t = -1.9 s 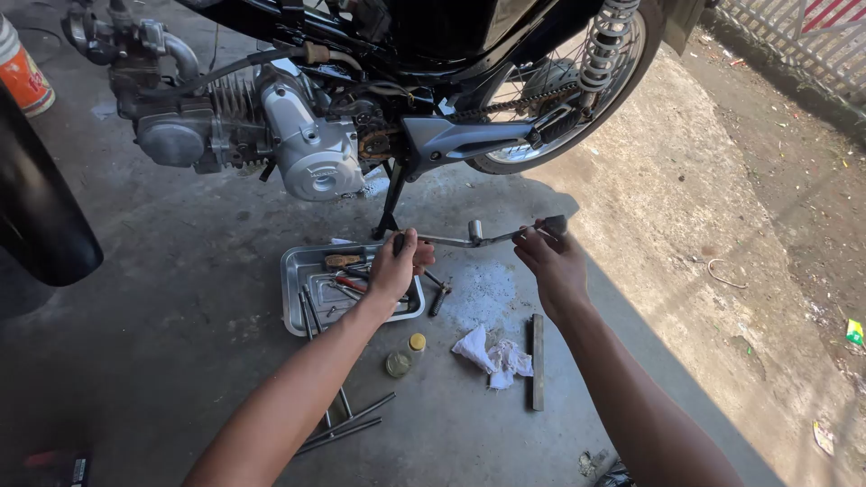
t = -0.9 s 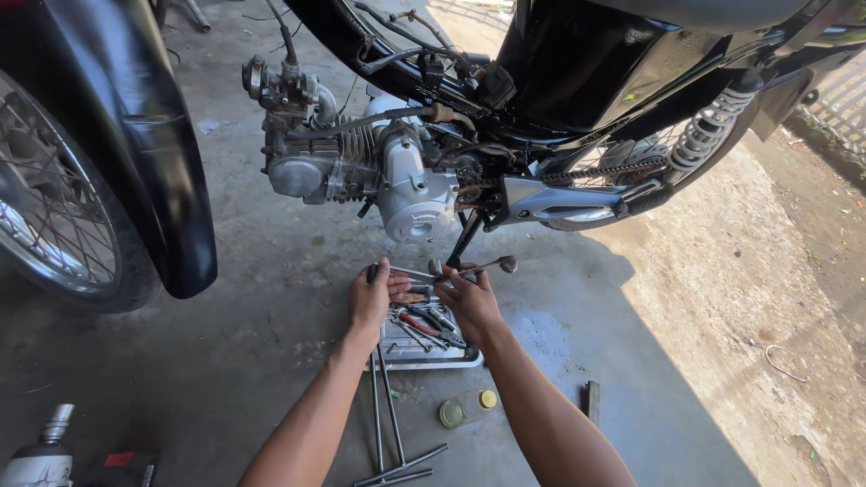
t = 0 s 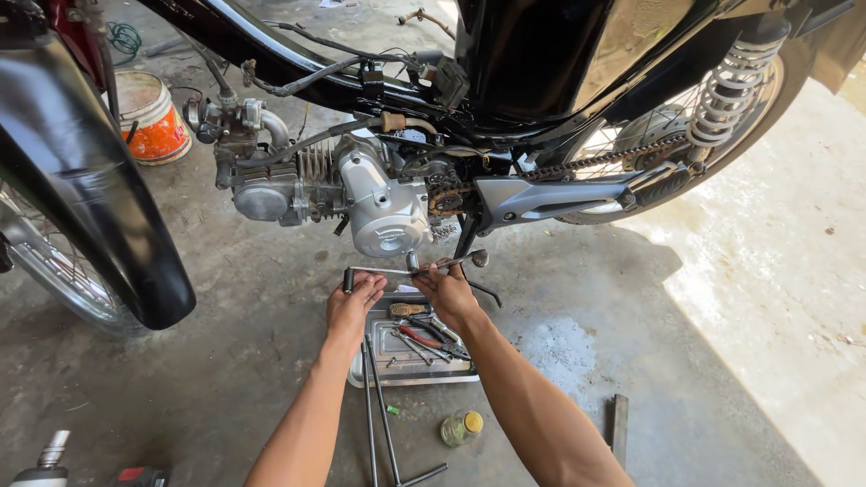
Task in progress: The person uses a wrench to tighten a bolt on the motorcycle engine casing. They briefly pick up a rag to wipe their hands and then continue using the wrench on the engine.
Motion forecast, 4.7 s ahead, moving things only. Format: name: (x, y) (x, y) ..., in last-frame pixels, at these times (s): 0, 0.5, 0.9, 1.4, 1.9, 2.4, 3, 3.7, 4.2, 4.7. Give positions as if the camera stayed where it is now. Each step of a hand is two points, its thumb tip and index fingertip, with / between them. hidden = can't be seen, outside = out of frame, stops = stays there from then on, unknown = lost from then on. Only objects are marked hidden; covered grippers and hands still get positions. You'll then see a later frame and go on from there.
left hand: (373, 276)/(371, 274) (362, 269)/(370, 273) (357, 269)/(371, 275) (362, 273)/(366, 276) (358, 271)/(362, 271) (358, 267)/(363, 269) (357, 263)/(363, 266) (341, 264)/(358, 266) (340, 264)/(360, 265) (338, 265)/(348, 259)

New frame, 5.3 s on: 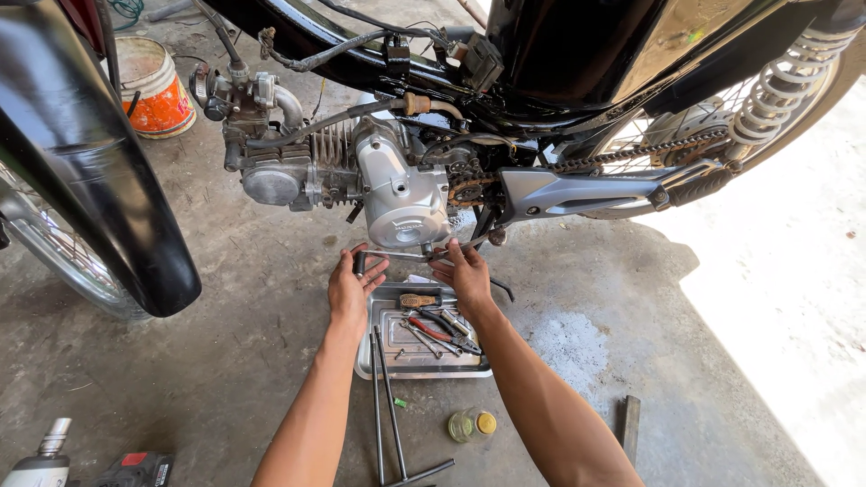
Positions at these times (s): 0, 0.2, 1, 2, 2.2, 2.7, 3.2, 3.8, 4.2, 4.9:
left hand: (343, 250)/(364, 247) (344, 252)/(364, 249) (352, 260)/(361, 253) (357, 259)/(362, 248) (356, 258)/(362, 248) (389, 273)/(399, 267) (417, 267)/(415, 258) (421, 263)/(412, 248) (424, 274)/(425, 262) (369, 297)/(376, 292)
right hand: (453, 237)/(446, 246) (454, 242)/(454, 252) (460, 243)/(459, 249) (463, 241)/(465, 247) (463, 243)/(466, 248) (498, 284)/(501, 277) (579, 390)/(578, 386) (571, 404)/(560, 397) (625, 380)/(624, 376) (754, 478)/(756, 477)

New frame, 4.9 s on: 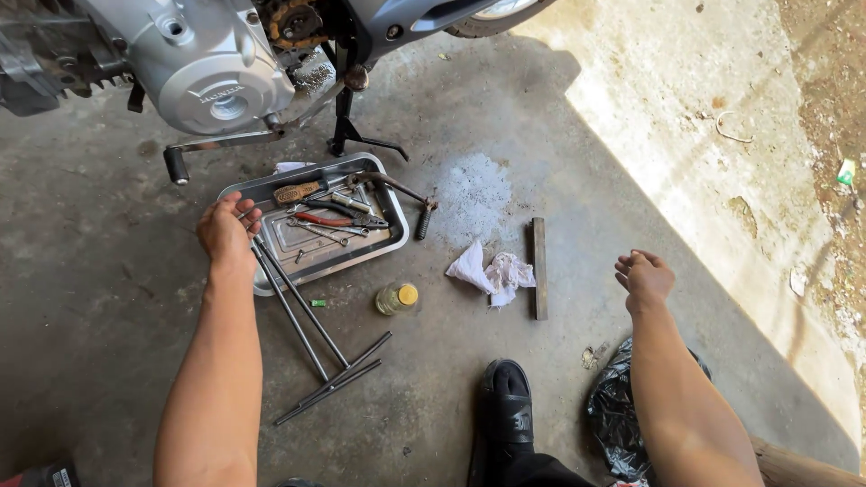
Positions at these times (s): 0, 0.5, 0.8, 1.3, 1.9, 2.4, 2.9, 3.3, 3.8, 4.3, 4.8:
stained white rag: (491, 273) (491, 273) (491, 273) (512, 274) (484, 238) (466, 295) (379, 366) (395, 374) (383, 365) stops
small metal bolt: hidden hidden hidden hidden (500, 293) (500, 293) (500, 293) (490, 282) (445, 182) (311, 154) hidden
left hand: (231, 204)/(238, 196) (331, 206)/(341, 205) (434, 214)/(444, 219) (519, 306)/(521, 271) (490, 247)/(498, 238) (467, 303)/(467, 294) (416, 391)/(398, 372) (410, 389)/(389, 378) (313, 292)/(295, 293) (244, 163)/(256, 159) (269, 161)/(259, 131)
right hand: (635, 253)/(637, 252) (629, 247)/(628, 245) (656, 283)/(657, 281) (584, 310)/(579, 304) (597, 294)/(592, 292) (583, 284)/(581, 279) (516, 292)/(515, 279) (494, 288)/(496, 284) (454, 189)/(449, 184) (322, 158)/(323, 152) (328, 131)/(326, 129)

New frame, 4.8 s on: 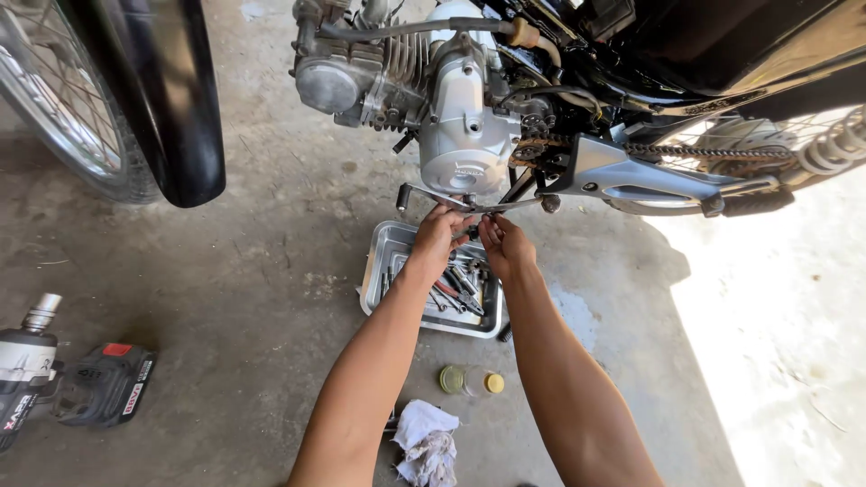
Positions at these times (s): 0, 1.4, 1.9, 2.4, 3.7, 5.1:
left hand: (460, 218)/(461, 196) (472, 210)/(460, 194) (476, 204)/(460, 196) (473, 208)/(458, 199) (469, 212)/(461, 196) (466, 201)/(459, 199)
right hand: (497, 218)/(494, 215) (476, 203)/(479, 191) (473, 191)/(475, 210) (476, 193)/(480, 208) stops

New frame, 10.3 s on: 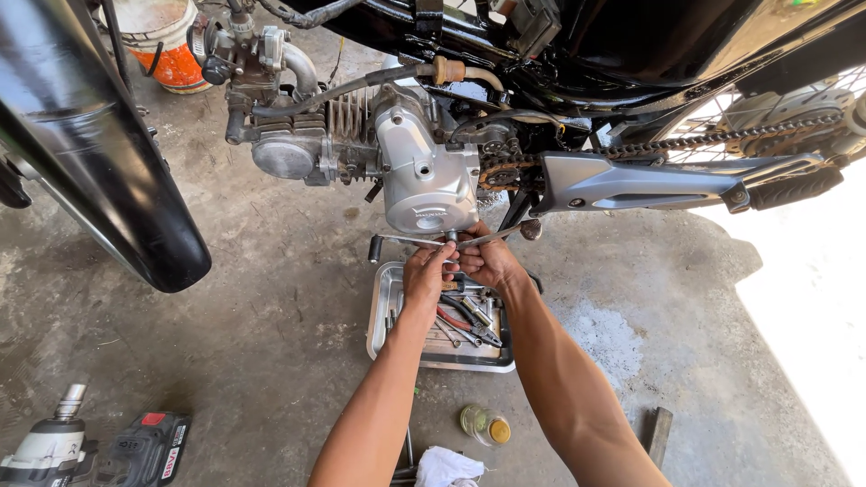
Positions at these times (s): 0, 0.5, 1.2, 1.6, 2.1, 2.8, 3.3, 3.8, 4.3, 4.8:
left hand: (457, 244)/(453, 249) (454, 245)/(443, 236) (453, 245)/(442, 238) (453, 246)/(442, 235) (454, 245)/(443, 236) (454, 246)/(444, 237) (454, 247)/(443, 237) (453, 246)/(442, 237) (452, 247)/(442, 236) (373, 277)/(372, 270)
right hand: (465, 228)/(472, 241) (461, 229)/(463, 235) (464, 230)/(467, 240) (461, 230)/(468, 242) (463, 230)/(467, 240) (464, 231)/(469, 241) (462, 231)/(466, 243) (458, 229)/(461, 243) (463, 230)/(461, 235) (550, 255)/(545, 267)

